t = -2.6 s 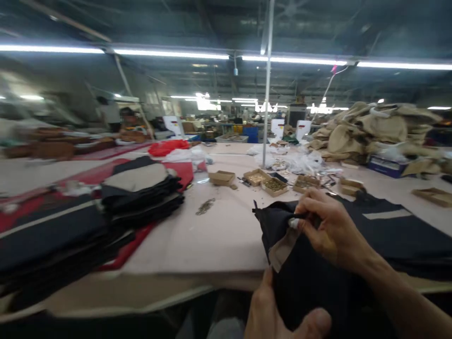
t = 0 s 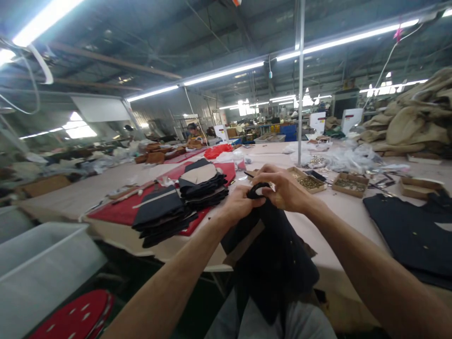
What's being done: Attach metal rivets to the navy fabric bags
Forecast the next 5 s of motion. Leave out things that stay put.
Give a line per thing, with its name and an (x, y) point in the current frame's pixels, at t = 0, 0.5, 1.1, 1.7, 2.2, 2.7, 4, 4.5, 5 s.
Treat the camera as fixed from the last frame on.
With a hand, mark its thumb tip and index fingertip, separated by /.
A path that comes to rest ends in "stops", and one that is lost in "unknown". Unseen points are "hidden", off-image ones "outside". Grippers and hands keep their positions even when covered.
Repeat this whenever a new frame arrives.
navy fabric bag with tan stripe: (268, 250) (270, 216) (270, 197) (270, 207) (266, 210) (257, 205) (251, 222) (258, 231) (263, 237)
left hand: (268, 200)/(262, 201) (252, 164)/(245, 162) (215, 146)/(229, 153) (214, 172)/(227, 174) (222, 187)/(222, 185) (288, 218)/(295, 210) (275, 218)/(274, 215) (273, 228)/(276, 223) (281, 241)/(279, 237)
right hand: (267, 190)/(252, 186) (322, 227)/(318, 237) (298, 157)/(298, 155) (299, 167)/(290, 164) (283, 168)/(279, 169) (253, 180)/(258, 184) (294, 235)/(289, 227) (290, 235)/(288, 237) (293, 238)/(290, 237)

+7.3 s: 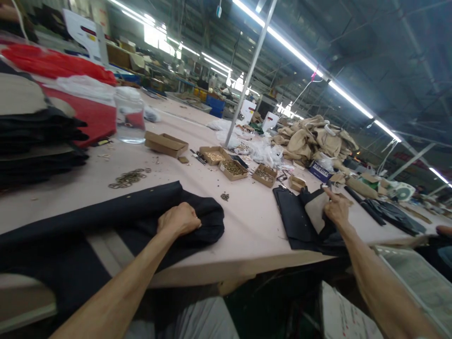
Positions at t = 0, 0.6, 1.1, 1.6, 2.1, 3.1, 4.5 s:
navy fabric bag with tan stripe: (127, 235) (118, 241) (108, 244) (132, 254) (134, 244) (123, 250) (128, 255)
navy fabric bag with tan stripe: (315, 220) (319, 219) (307, 221) (292, 223) (295, 229) stops
left hand: (201, 224)/(195, 222) (200, 226)/(195, 222) (199, 226)/(194, 223) (199, 246)/(191, 240) (200, 237)/(196, 234) (192, 239)/(192, 236) (195, 243)/(193, 239)

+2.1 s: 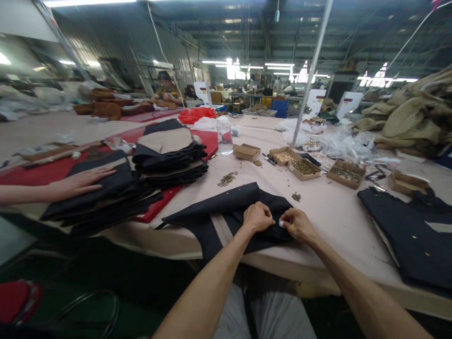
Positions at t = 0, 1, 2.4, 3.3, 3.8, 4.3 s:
navy fabric bag with tan stripe: (233, 218) (228, 221) (231, 225) (225, 223) (223, 229) (222, 233)
left hand: (274, 223)/(271, 220) (269, 224)/(268, 221) (271, 227)/(269, 223) (262, 223)/(262, 222) (255, 230)/(258, 227) (248, 235)/(252, 230)
right hand: (284, 225)/(282, 224) (298, 206)/(299, 208) (279, 226)/(279, 227) (279, 224)/(281, 221) (268, 205)/(271, 204) (231, 180)/(231, 180)

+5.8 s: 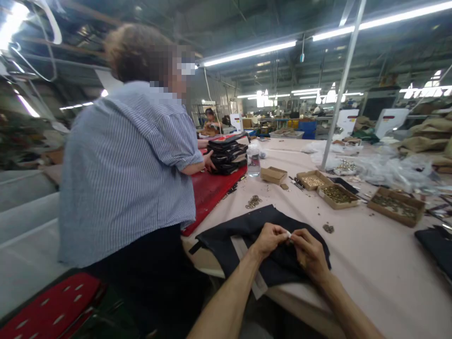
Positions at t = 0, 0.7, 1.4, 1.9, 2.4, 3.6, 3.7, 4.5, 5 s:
left hand: (292, 236)/(292, 238) (296, 242)/(296, 238) (296, 248)/(296, 239) (297, 244)/(296, 242) (290, 236)/(290, 240) (297, 252)/(298, 251) (297, 251)/(299, 252) (305, 253)/(304, 253) (310, 260)/(310, 257)
right hand: (297, 243)/(289, 240) (298, 237)/(297, 237) (297, 240)/(298, 237) (299, 238)/(299, 235) (298, 256)/(293, 252) (306, 258)/(304, 259) (310, 262)/(308, 262) (313, 261)/(310, 257) (315, 259)/(309, 256)

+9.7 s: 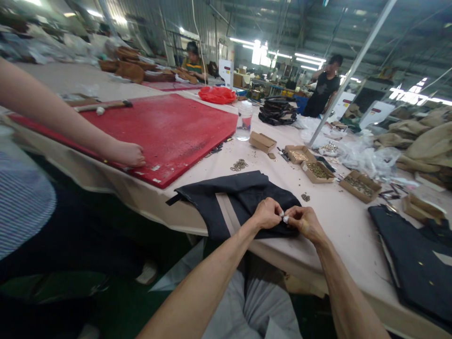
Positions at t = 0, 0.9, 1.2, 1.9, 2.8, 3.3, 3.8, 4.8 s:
left hand: (281, 219)/(283, 217) (280, 215)/(279, 209) (274, 211)/(272, 206) (273, 214)/(270, 210) (271, 212)/(268, 206) (267, 209)/(264, 201) (265, 209)/(263, 200) (260, 212)/(261, 203)
right hand: (287, 220)/(288, 221) (283, 214)/(284, 213) (280, 217)/(277, 214) (281, 217)/(279, 217) (285, 215)/(284, 213) (314, 201)/(312, 200) (308, 200)/(311, 203) (273, 218)/(273, 218)

